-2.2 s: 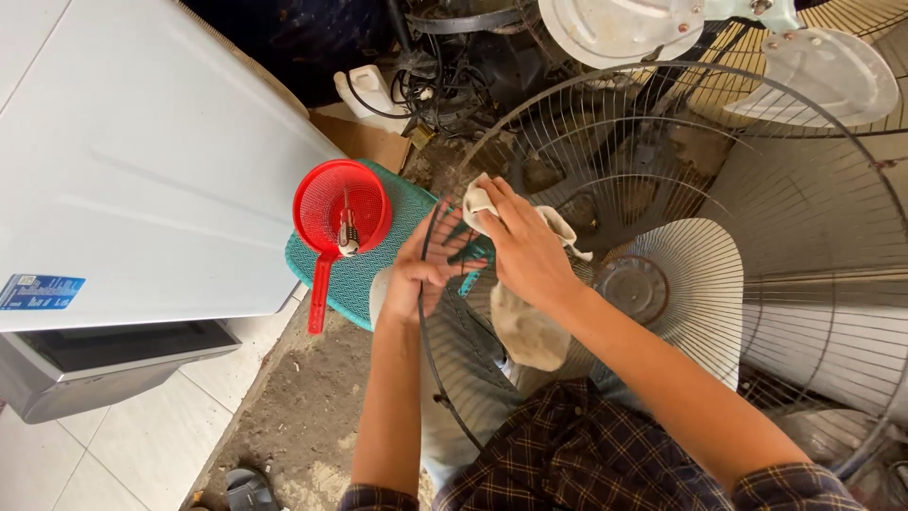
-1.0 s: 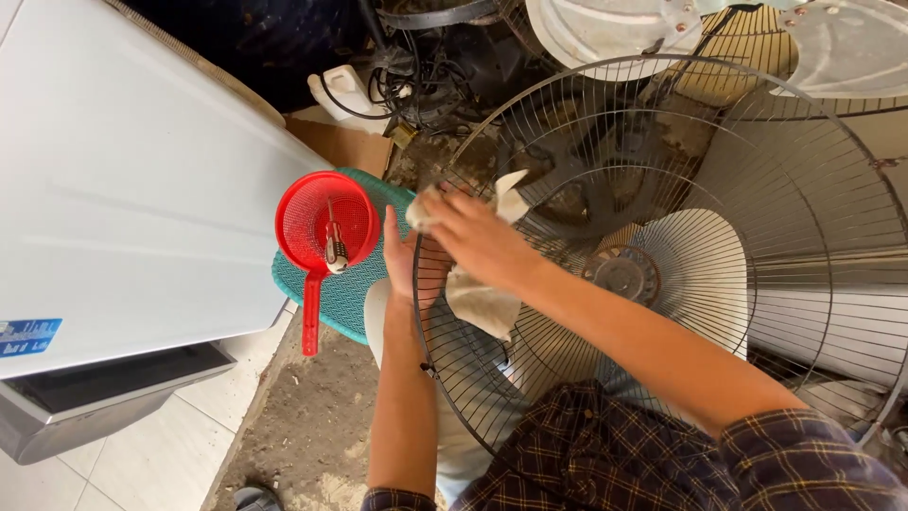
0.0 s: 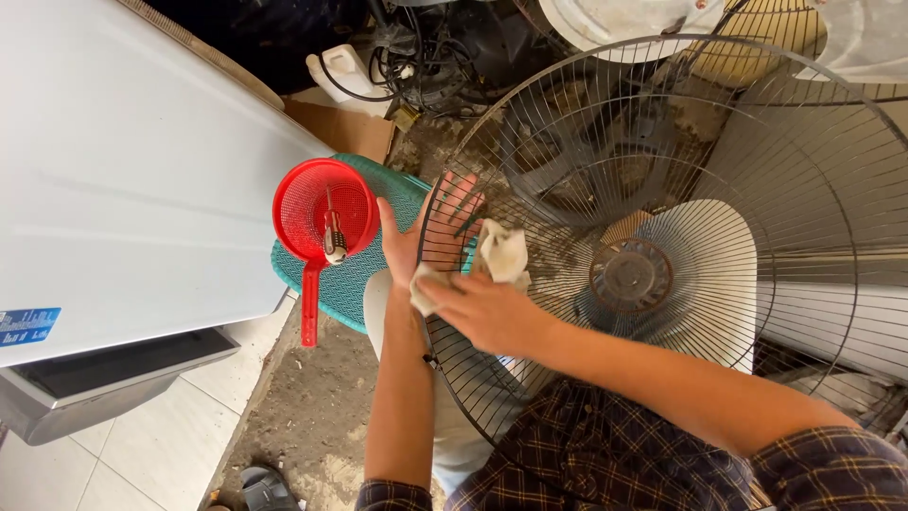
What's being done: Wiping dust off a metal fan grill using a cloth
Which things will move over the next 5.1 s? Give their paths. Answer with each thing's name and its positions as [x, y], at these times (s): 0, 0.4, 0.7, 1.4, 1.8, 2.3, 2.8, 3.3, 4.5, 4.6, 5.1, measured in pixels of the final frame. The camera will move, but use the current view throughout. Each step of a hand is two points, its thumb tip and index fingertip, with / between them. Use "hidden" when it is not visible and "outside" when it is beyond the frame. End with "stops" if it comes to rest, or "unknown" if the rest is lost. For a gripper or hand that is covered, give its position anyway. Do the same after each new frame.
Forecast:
off-white cleaning cloth: [490, 265] [497, 269] [492, 285] [496, 279] [521, 313] [544, 299] [616, 199] [607, 192] [615, 168] [616, 168] [599, 204]
left hand: [376, 208]/[443, 179] [372, 210]/[430, 184] [377, 197]/[453, 166] [369, 212]/[414, 194] [437, 212]/[450, 162] [436, 215]/[445, 163] [438, 215]/[446, 163] [439, 222]/[447, 167] [444, 228]/[449, 165] stops
right hand: [452, 308]/[436, 297] [449, 301]/[439, 291] [429, 315]/[426, 305] [455, 240]/[450, 229] [509, 361]/[510, 320] [542, 332]/[530, 317] [616, 196]/[625, 186] [613, 186]/[619, 189] [622, 160]/[629, 157] [624, 163]/[629, 156] [608, 201]/[612, 174]

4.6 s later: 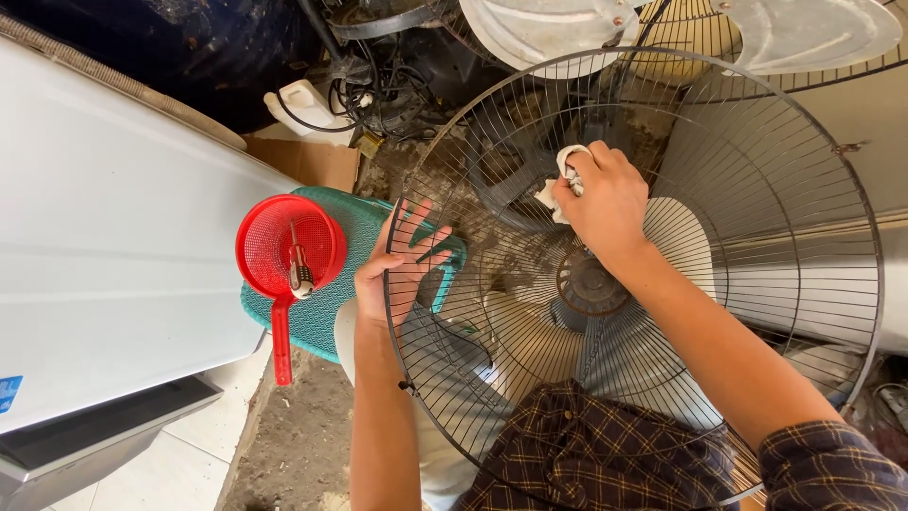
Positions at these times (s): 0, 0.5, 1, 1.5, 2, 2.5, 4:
off-white cleaning cloth: [563, 185] [551, 220] [553, 218] [562, 210] [558, 210] [512, 250] [501, 331]
left hand: [403, 259]/[402, 197] [401, 262]/[402, 199] [399, 261]/[401, 199] [401, 262]/[402, 200] [401, 262]/[403, 200] [402, 252]/[406, 194] [415, 327]/[395, 271]
right hand: [569, 179]/[573, 172] [559, 216]/[560, 190] [554, 210]/[557, 179] [562, 202]/[571, 171] [563, 201]/[568, 168] [518, 259]/[512, 237] [511, 334]/[501, 321]

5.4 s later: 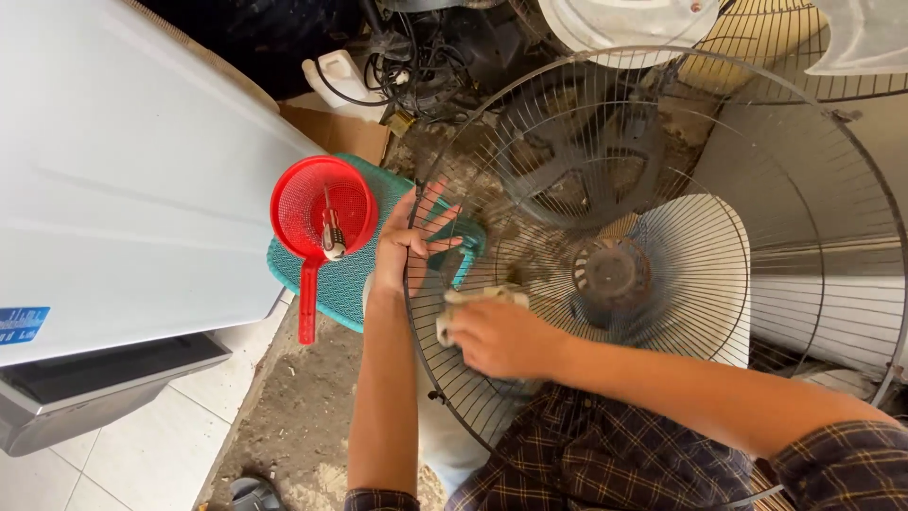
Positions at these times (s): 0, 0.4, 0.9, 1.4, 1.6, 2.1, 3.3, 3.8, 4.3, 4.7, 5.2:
round black wire fan grill: [619, 271] [622, 262] [626, 265] [625, 264] [608, 254] [593, 257] [592, 268] stops
off-white cleaning cloth: [478, 309] [512, 262] [541, 281] [579, 286] [632, 187] [627, 170] [604, 238] [577, 220] [582, 223] [588, 227] [572, 222]
left hand: [425, 249]/[426, 180] [420, 227]/[428, 173] [431, 241]/[430, 178] [424, 253]/[424, 184] [411, 252]/[410, 181] [401, 246]/[398, 182] [399, 246]/[396, 183] [398, 248]/[395, 185] [402, 248]/[403, 183] stops
right hand: [460, 336]/[458, 328] [501, 317]/[488, 294] [555, 302]/[545, 296] [588, 301]/[598, 295] [622, 219]/[645, 217] [607, 207]/[627, 197] [615, 275]/[609, 252] [589, 249]/[587, 230] [586, 224]/[569, 221] [587, 222]/[576, 228] [582, 248]/[568, 239]

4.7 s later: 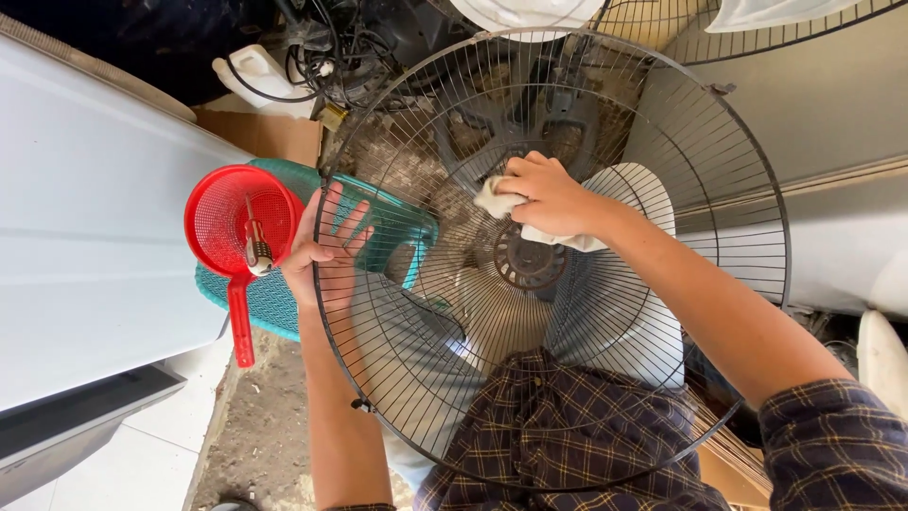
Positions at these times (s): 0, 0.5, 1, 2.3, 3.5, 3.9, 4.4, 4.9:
off-white cleaning cloth: [518, 213] [500, 210] [543, 255] [647, 219] [626, 230] [624, 229] [634, 237] [644, 226]
left hand: [331, 258]/[325, 190] [330, 259]/[323, 191] [331, 261]/[324, 191] [330, 274]/[316, 213] [323, 289]/[314, 216] stops
right hand: [516, 208]/[507, 215] [513, 235]/[499, 227] [496, 271]/[481, 259] [638, 198]/[663, 183] [582, 214]/[592, 194] [584, 210]/[586, 189] [598, 190]/[598, 172] [598, 181]/[606, 177]

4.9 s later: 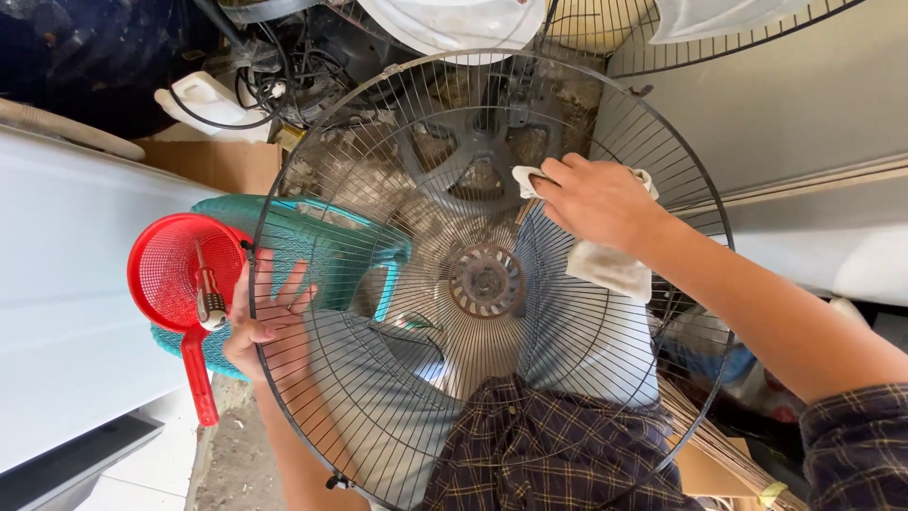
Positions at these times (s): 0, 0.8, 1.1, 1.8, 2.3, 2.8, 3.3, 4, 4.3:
round black wire fan grill: [487, 280] [487, 279] [488, 280] [483, 278] [483, 278] [484, 281] [485, 277] [484, 265] [479, 249]
off-white cleaning cloth: [596, 241] [594, 241] [604, 243] [599, 237] [601, 235] [597, 227] [628, 278] [595, 367] [595, 308]
left hand: [268, 342]/[253, 261] [267, 343]/[251, 262] [268, 340]/[251, 260] [264, 337]/[249, 254] [265, 337]/[248, 254] [266, 335]/[251, 255] [270, 304]/[261, 235] [289, 361]/[246, 277] [267, 301]/[248, 212]
right hand: [545, 199]/[554, 194] [545, 195]/[551, 191] [561, 197]/[567, 194] [551, 196]/[555, 191] [545, 195]/[554, 191] [539, 240]/[543, 232] [592, 271]/[589, 258] [572, 357]/[579, 342] [593, 282]/[590, 256]

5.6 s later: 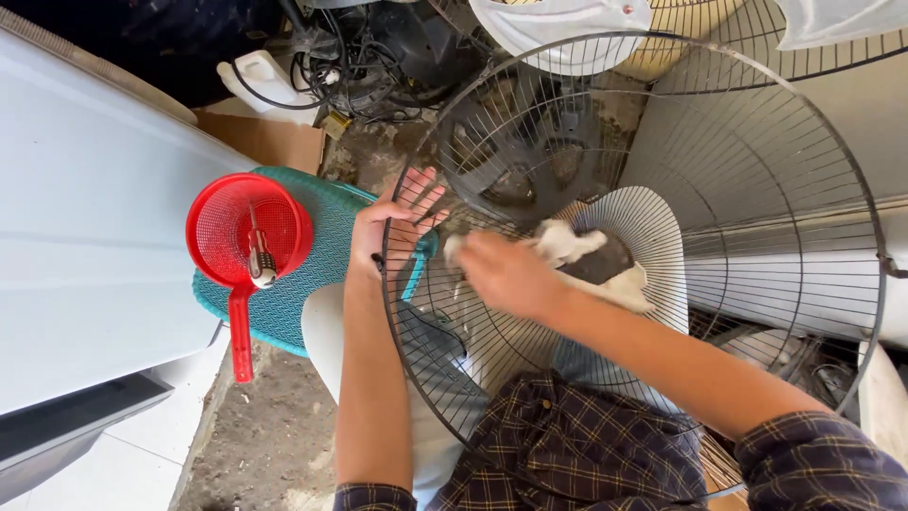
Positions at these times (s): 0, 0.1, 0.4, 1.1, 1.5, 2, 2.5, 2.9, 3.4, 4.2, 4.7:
off-white cleaning cloth: [560, 258] [523, 271] [567, 223] [545, 239] [564, 309] [578, 296] [586, 212] [612, 253] [614, 280] [677, 261] [655, 260]
left hand: [407, 217]/[416, 165] [407, 217]/[416, 166] [405, 218]/[414, 168] [391, 217]/[403, 173] [395, 217]/[405, 172] [396, 220]/[406, 174] [394, 222]/[403, 176] [393, 223]/[400, 176] stops
right hand: [468, 259]/[465, 256] [455, 304]/[449, 302] [511, 207]/[512, 193] [517, 209]/[505, 188] [507, 334]/[476, 325] [518, 286]/[525, 285] [548, 171]/[565, 182] [596, 273]/[583, 252] [581, 294]/[571, 269] [600, 284]/[617, 289] [573, 306]/[596, 309]

